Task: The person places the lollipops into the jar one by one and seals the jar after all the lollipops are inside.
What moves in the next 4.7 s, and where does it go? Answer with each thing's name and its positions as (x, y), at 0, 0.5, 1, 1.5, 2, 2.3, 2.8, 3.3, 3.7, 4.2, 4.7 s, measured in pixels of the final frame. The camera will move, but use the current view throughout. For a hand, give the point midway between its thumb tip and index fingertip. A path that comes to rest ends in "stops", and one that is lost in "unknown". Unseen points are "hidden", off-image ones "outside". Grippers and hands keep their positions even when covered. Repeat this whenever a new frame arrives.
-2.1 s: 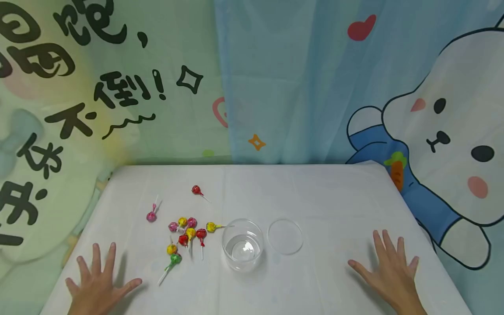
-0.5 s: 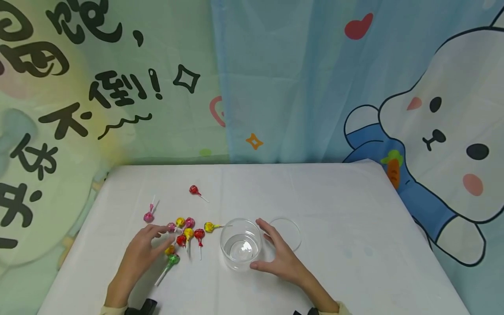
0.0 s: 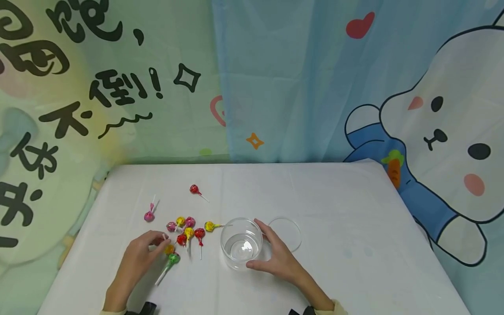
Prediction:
yellow lollipop: (169, 249) (165, 241) (182, 238) (218, 231) (230, 234) (236, 234) (249, 247) (241, 249) stops
left hand: (184, 238) (171, 234) (180, 230) (214, 224) (227, 226) (236, 224) (252, 225) (234, 227) (209, 229) (189, 231) (179, 247)

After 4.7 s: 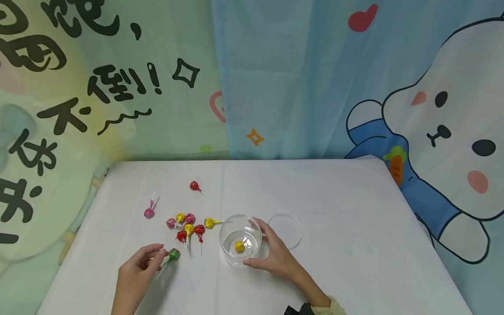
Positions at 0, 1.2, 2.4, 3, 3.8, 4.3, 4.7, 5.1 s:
green lollipop: (174, 255) (174, 255) (183, 246) (214, 241) (233, 252) stops
left hand: (179, 244) (174, 268) (178, 245) (208, 238) (234, 229) (196, 231) (180, 237) (181, 238)

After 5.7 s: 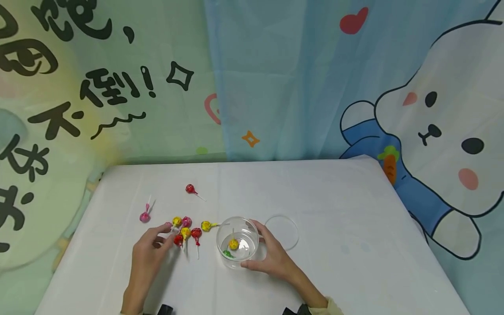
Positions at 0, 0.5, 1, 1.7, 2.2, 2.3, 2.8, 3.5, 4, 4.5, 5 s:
yellow lollipop: (176, 221) (177, 217) (179, 215) (179, 212) (208, 222) (215, 226) (249, 239) stops
left hand: (186, 228) (184, 219) (182, 213) (178, 210) (201, 214) (208, 218) (233, 223) (184, 231) (179, 236) (186, 227) (190, 226)

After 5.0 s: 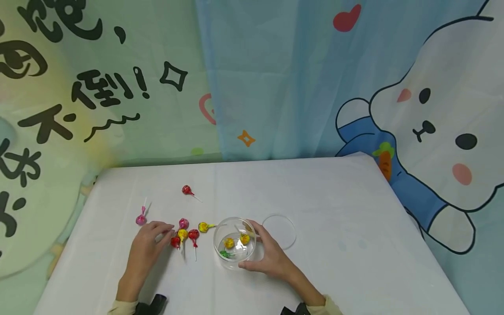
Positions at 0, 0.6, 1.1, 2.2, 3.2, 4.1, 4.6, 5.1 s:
pink lollipop: (162, 230) (160, 232) (158, 233) (235, 244) hidden hidden hidden hidden
left hand: (186, 228) (167, 226) (162, 231) (236, 241) (183, 233) (182, 230) (157, 213) (157, 204)

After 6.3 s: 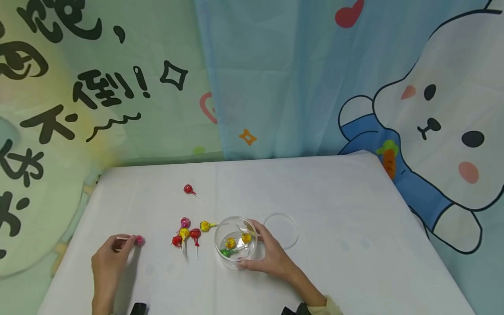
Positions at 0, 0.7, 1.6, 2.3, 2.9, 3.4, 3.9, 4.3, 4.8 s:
pink lollipop: (139, 241) (205, 244) (231, 246) (240, 251) stops
left hand: (147, 234) (205, 237) (232, 240) (202, 227) (178, 235) (192, 247) (194, 245) (179, 237) (179, 236)

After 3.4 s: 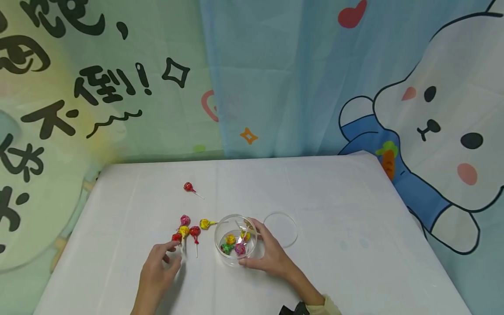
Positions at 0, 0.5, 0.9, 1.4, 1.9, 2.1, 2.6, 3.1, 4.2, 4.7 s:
red lollipop: (176, 238) (176, 236) (176, 238) (177, 238) (178, 236) (183, 235) (211, 235) (228, 240) (232, 246) (232, 246)
left hand: (192, 245) (194, 243) (179, 234) (179, 234) (178, 233) (182, 232) (208, 231) (224, 226) (202, 222) (200, 217)

